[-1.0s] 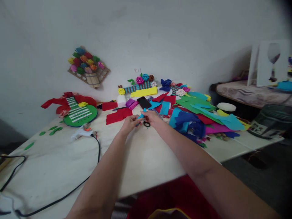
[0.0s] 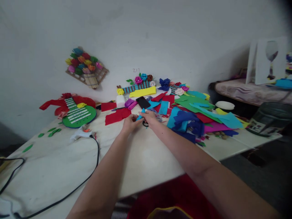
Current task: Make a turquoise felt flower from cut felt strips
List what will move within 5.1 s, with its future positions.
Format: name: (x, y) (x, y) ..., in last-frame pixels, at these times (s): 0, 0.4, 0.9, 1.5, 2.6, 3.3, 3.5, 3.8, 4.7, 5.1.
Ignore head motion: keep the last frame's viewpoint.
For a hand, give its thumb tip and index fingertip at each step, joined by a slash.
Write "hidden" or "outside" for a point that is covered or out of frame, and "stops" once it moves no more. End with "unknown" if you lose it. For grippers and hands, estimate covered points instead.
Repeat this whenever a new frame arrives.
right hand: (138, 112)/(144, 116) (140, 109)/(140, 114) (137, 113)/(138, 113) (140, 112)/(140, 113) (139, 113)/(139, 115) (137, 117)/(139, 117) (138, 117)/(140, 117) (138, 117)/(142, 117) (138, 118)/(140, 119) (137, 118)/(137, 117)

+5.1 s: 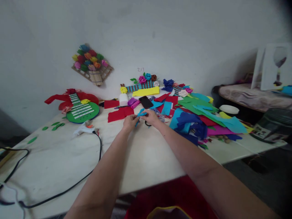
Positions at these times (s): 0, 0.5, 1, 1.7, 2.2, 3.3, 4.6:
left hand: (140, 118)/(140, 120) (140, 118)/(140, 120) (138, 118)/(140, 119) (140, 116)/(139, 114) (140, 116)/(140, 117) (137, 117)/(136, 116) (133, 112)/(137, 117)

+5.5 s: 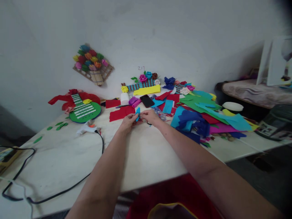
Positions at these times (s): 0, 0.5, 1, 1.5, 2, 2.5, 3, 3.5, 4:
left hand: (138, 115)/(138, 117) (140, 120)/(139, 116) (140, 119)/(139, 116) (142, 120)/(141, 116) (144, 119)/(142, 116) (140, 116)/(138, 116) (141, 117)/(140, 118) (143, 118)/(141, 118) (141, 115)/(139, 116)

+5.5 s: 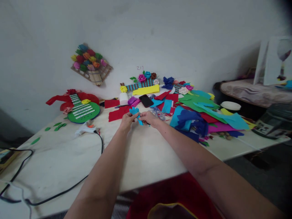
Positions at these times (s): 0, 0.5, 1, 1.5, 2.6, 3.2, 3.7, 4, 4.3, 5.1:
left hand: (139, 113)/(136, 116) (132, 108)/(135, 112) (136, 117)/(137, 112) (137, 117)/(137, 116) (139, 119)/(138, 118) (138, 119)/(138, 119) (138, 119)/(138, 119) (138, 120)/(138, 121) (138, 120)/(138, 122) (140, 119)/(138, 117)
right hand: (139, 119)/(140, 120) (141, 116)/(139, 116) (139, 116)/(140, 114) (139, 116)/(139, 119) (143, 119)/(140, 113) (142, 119)/(141, 116) stops

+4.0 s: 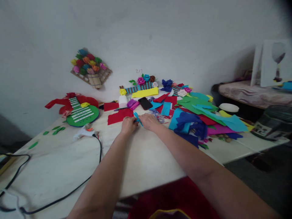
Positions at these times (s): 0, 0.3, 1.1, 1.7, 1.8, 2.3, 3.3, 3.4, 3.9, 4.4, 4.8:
left hand: (137, 122)/(138, 124) (137, 123)/(138, 125) (139, 122)/(138, 120) (138, 121)/(140, 118) (138, 121)/(140, 118) (140, 123)/(141, 121) (145, 125)/(142, 124) (145, 126)/(142, 124) (145, 124)/(142, 123) (143, 121)/(139, 122) (140, 122)/(139, 120)
right hand: (141, 121)/(140, 119) (142, 121)/(141, 120) (142, 120)/(141, 119) (141, 119)/(141, 119) (141, 120)/(141, 119) (142, 120)/(142, 119) (143, 122)/(143, 122) (144, 122)/(143, 122) (144, 121)/(143, 122) (143, 119)/(144, 121) (144, 113)/(145, 115)

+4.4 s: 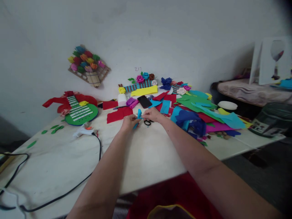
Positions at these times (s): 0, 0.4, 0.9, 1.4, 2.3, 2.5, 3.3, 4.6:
left hand: (143, 119)/(138, 120) (139, 120)/(138, 119) (138, 120)/(138, 117) (138, 120)/(138, 117) (137, 121)/(139, 117) (137, 121)/(139, 117) (136, 120)/(138, 116) (133, 118)/(134, 115)
right hand: (142, 117)/(143, 119) (143, 112)/(144, 113) (143, 115)/(140, 112) (141, 118)/(141, 115) (140, 118)/(141, 119) (141, 118)/(141, 119) (140, 118)/(140, 118) (137, 120)/(135, 119)

